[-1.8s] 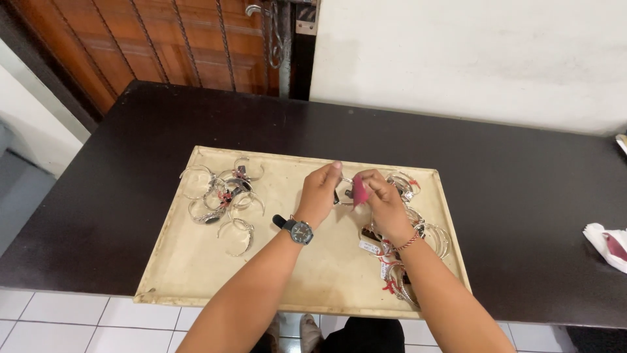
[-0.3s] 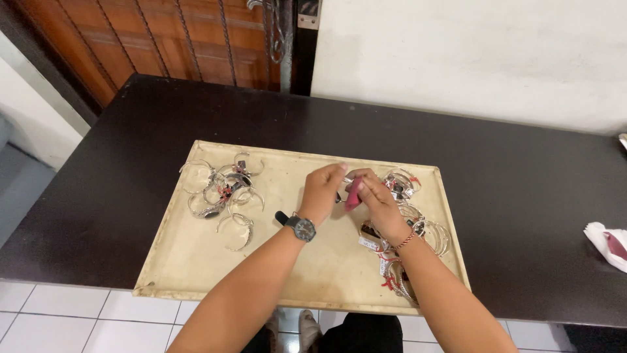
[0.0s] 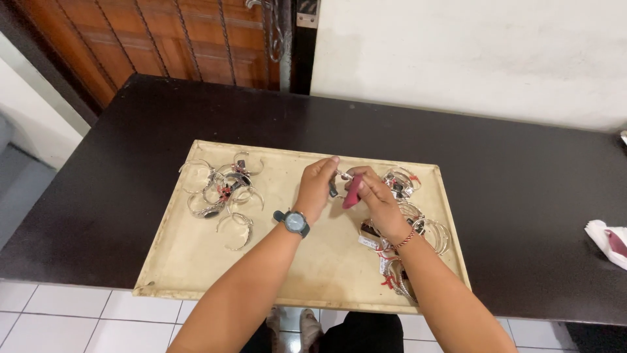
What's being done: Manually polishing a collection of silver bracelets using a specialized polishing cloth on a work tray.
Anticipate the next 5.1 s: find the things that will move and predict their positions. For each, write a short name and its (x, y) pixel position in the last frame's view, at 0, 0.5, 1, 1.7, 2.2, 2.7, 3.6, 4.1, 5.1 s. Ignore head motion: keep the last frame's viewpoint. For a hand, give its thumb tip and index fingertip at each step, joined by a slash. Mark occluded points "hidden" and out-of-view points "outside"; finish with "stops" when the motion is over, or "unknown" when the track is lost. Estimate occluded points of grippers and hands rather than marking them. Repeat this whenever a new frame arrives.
left hand: (335, 160)/(338, 172) (337, 167)/(342, 178) (346, 169)/(349, 177) (331, 158)/(334, 171) (335, 162)/(337, 174) (344, 170)/(346, 180) (342, 162)/(346, 178) (341, 163)/(346, 174) (344, 168)/(346, 177)

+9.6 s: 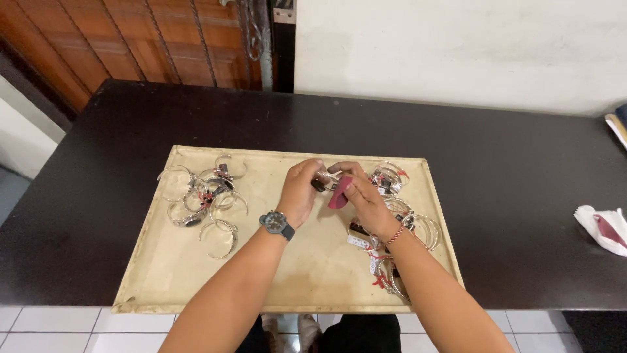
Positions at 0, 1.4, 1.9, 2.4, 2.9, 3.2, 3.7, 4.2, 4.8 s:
left hand: (323, 161)/(325, 170) (331, 167)/(329, 191) (327, 166)/(326, 182) (321, 159)/(324, 173) (335, 170)/(331, 190) (324, 163)/(325, 178) (333, 167)/(334, 184) (320, 161)/(322, 172) (330, 174)/(334, 176)
right hand: (345, 180)/(332, 198) (337, 186)/(336, 186) (340, 186)/(334, 201) (340, 186)/(333, 202) (334, 190)/(334, 203) (342, 185)/(335, 199) stops

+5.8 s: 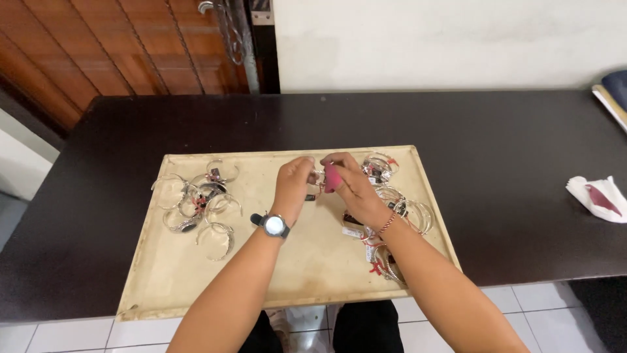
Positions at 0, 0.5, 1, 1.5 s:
left hand: (312, 161)/(316, 173) (319, 165)/(322, 175) (308, 156)/(311, 167) (307, 153)/(308, 162)

